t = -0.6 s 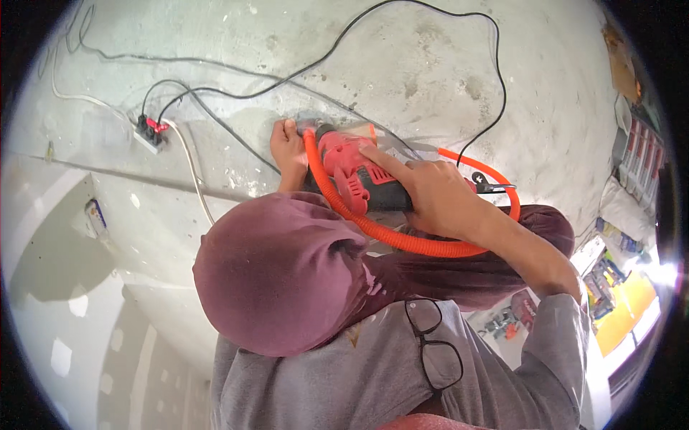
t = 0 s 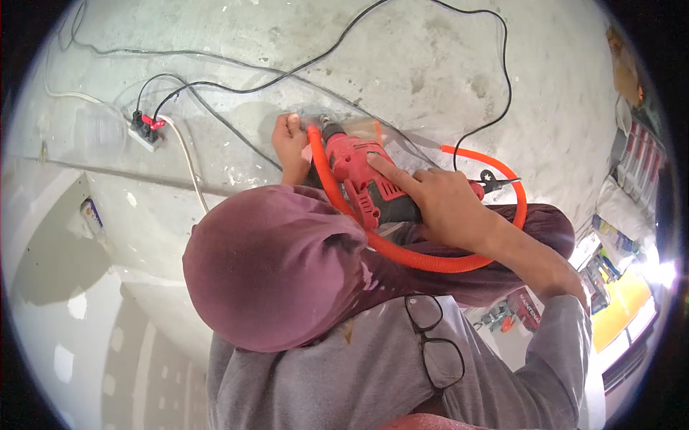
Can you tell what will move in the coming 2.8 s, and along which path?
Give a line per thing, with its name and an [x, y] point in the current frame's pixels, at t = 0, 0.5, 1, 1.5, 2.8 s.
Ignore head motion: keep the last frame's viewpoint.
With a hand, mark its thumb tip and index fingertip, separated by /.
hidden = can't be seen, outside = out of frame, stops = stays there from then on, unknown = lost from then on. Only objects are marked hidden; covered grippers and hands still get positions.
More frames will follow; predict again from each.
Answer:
clear plastic container with orange hose handle: [385, 246] [377, 235] stops
right hand: [421, 220]/[376, 155] [416, 211]/[376, 144] [415, 211]/[374, 144] [414, 213]/[374, 142] [401, 215]/[374, 140]

